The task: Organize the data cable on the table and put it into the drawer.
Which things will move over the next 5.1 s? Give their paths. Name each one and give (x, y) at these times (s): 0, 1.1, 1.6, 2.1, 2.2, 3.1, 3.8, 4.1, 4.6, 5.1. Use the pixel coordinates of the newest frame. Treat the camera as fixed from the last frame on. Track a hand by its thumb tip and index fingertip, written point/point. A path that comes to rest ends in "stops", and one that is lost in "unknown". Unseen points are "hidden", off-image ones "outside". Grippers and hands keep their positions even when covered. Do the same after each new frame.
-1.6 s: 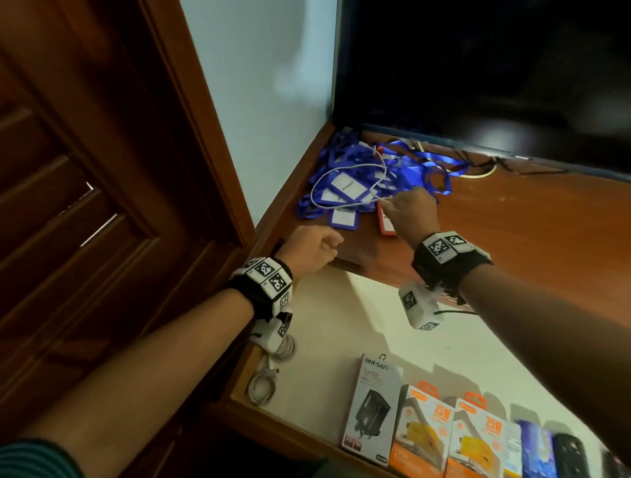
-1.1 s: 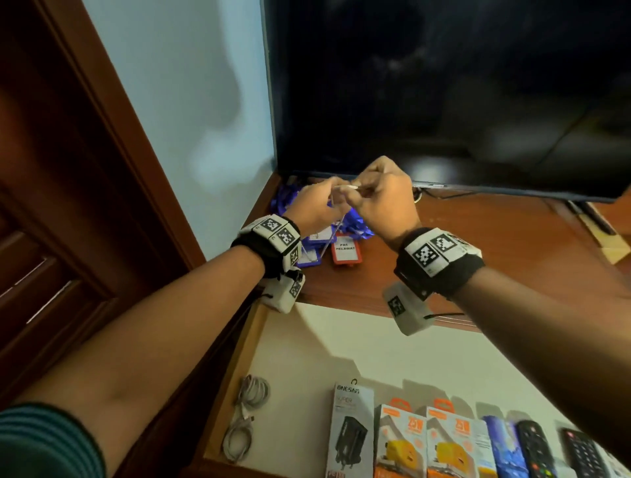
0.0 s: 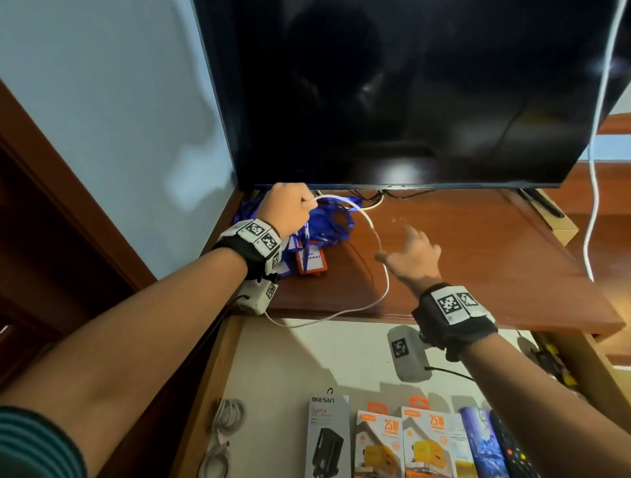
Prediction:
white data cable: (380, 266) (360, 241) (348, 282) (353, 301) (356, 306) (371, 358) (352, 330) (350, 340) (363, 341) (369, 371)
left hand: (306, 204)/(307, 210) (261, 202)/(267, 208) (192, 221)/(195, 210) (280, 249)/(288, 252) (308, 267)/(317, 276) (299, 340)/(305, 367) (291, 331)/(307, 342) (289, 320)/(310, 336) (336, 329)/(356, 350) (337, 337)/(347, 365)
right hand: (375, 250)/(402, 226) (436, 278)/(450, 291) (493, 308)/(495, 324) (415, 324)/(417, 312) (399, 326)/(406, 309) (405, 376)/(417, 380) (373, 399)/(382, 404) (379, 397)/(381, 411) (385, 333)/(383, 355) (393, 337)/(400, 353)

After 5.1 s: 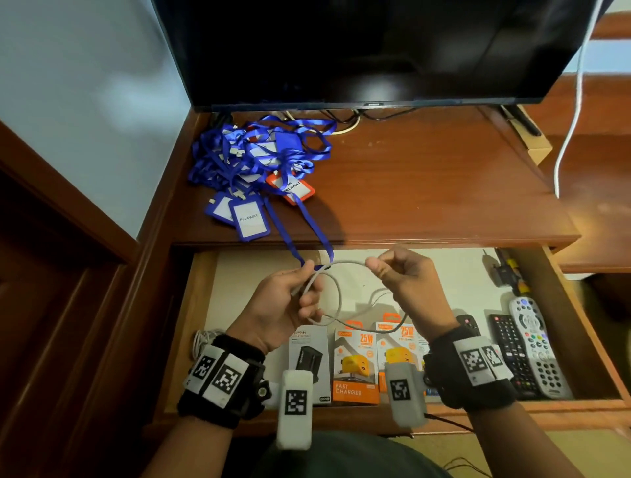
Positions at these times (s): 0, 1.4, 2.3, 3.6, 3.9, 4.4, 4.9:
white data cable: (345, 291) (274, 275) (334, 257) (326, 284) (325, 276) (326, 267) (331, 272)
left hand: (312, 261)/(323, 287) (246, 223)/(264, 240) (310, 242)/(336, 250) (327, 248)/(334, 269) (334, 254)/(326, 272) (321, 251)/(323, 273) (328, 261)/(335, 263)
right hand: (369, 258)/(376, 272) (298, 307)/(308, 318) (356, 221)/(349, 249) (330, 252)/(336, 278) (331, 258)/(330, 268) (335, 261)/(329, 265) (345, 264)/(338, 271)

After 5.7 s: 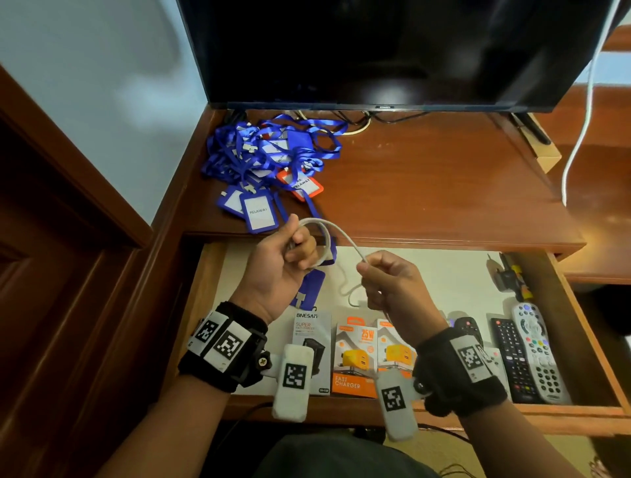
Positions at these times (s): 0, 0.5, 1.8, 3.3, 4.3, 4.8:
white data cable: (320, 241) (307, 239) (338, 261) (274, 227) (332, 274) (305, 252)
left hand: (293, 216)/(297, 242) (283, 212)/(296, 232) (327, 233)/(340, 261) (253, 211)/(259, 224) (326, 249)/(328, 273) (292, 235)/(288, 252)
right hand: (358, 266)/(363, 271) (334, 294)/(342, 299) (348, 248)/(334, 262) (337, 274)/(346, 280) (349, 250)/(360, 264) (359, 269)/(362, 278)

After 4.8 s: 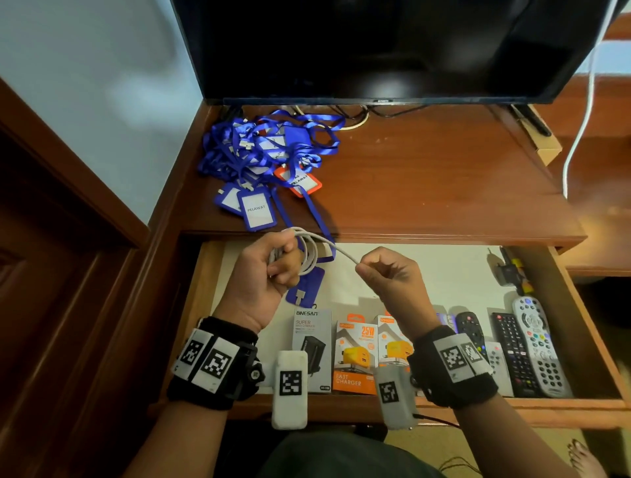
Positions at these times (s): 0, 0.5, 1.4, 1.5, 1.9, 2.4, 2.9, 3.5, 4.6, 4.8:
white data cable: (303, 250) (292, 241) (324, 307) (323, 311) (326, 309) (345, 294) (343, 291) (343, 285) (342, 310) (343, 305)
left hand: (289, 232)/(285, 250) (280, 224)/(288, 241) (340, 278)/(328, 304) (340, 285)/(331, 306) (339, 271)/(335, 298) (345, 255)/(358, 266) (335, 290)/(341, 263) (334, 280)/(335, 256) (332, 296)/(352, 282) (330, 292)/(352, 281)
right hand: (358, 266)/(361, 275) (335, 281)/(343, 290) (322, 304)/(325, 288) (322, 306)/(327, 295) (324, 310)/(336, 308) (343, 286)/(350, 303) (342, 279)/(351, 295) (345, 271)/(348, 289) (364, 277)/(365, 279) (360, 272)/(358, 271)

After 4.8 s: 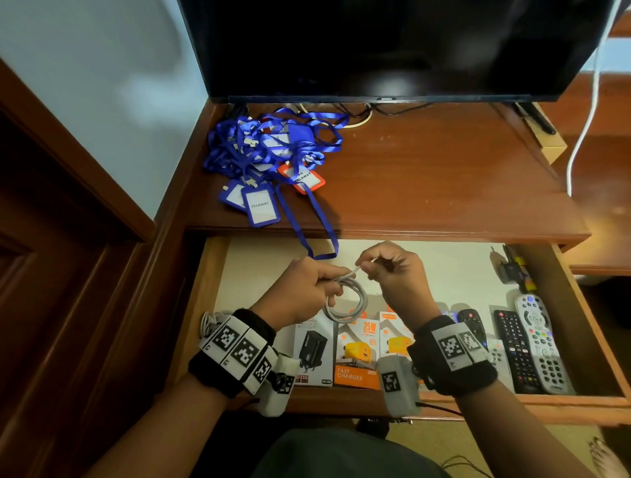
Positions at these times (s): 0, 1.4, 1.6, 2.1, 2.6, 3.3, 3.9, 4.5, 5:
white data cable: (345, 299) (345, 275) (341, 278) (332, 269) (328, 270) (322, 284) (322, 285) (331, 268) (336, 254)
left hand: (332, 286)/(354, 275) (333, 265)/(349, 245) (330, 265)/(345, 248) (320, 255)/(334, 236) (314, 257)/(321, 222) (312, 278)/(325, 271) (323, 271)/(329, 264) (326, 256)/(330, 256) (326, 245)/(329, 239)
right hand: (362, 267)/(359, 265) (349, 273)/(344, 270) (345, 273)/(344, 271) (335, 276)/(333, 258) (343, 275)/(341, 290) (347, 283)/(339, 294) (343, 289)/(345, 308) (353, 273)/(343, 284) (341, 261)/(338, 262)

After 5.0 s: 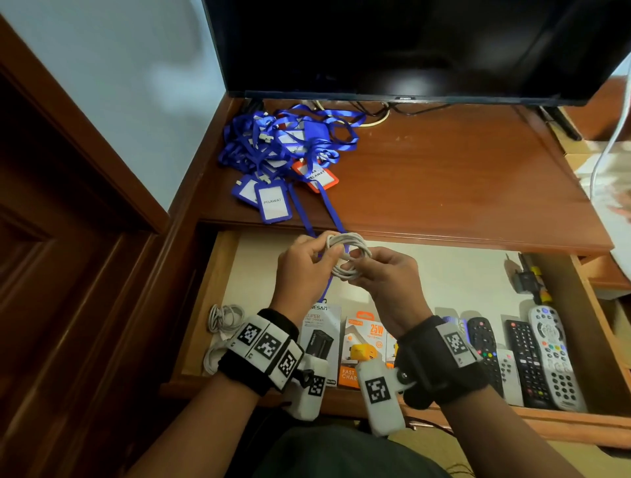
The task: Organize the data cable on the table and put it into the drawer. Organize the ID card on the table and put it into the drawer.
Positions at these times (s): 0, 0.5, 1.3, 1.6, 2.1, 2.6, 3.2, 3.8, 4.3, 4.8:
white data cable: (348, 255) (345, 259) (336, 270) (322, 273) (248, 292) (243, 285) hidden hidden hidden hidden
blue ID card with lanyard: (273, 202) (273, 202) (273, 202) (273, 202) (273, 202) (270, 199) (277, 206) (291, 184) (450, 164) (502, 222)
left hand: (338, 245)/(341, 239) (334, 246)/(345, 241) (322, 256)/(328, 252) (310, 258)/(316, 252) (248, 277)/(247, 272) (236, 273)/(239, 274) (240, 283)/(241, 281) (288, 203)/(282, 158) (287, 175)/(287, 176) (323, 187)/(328, 184)
right hand: (352, 262)/(349, 263) (354, 266)/(348, 259) (347, 268)/(346, 265) (334, 270)/(333, 266) (312, 258)/(311, 256) (276, 234)/(265, 199) (290, 236)/(278, 218) (301, 185)/(298, 185) (473, 163)/(467, 153) (520, 234)/(512, 221)

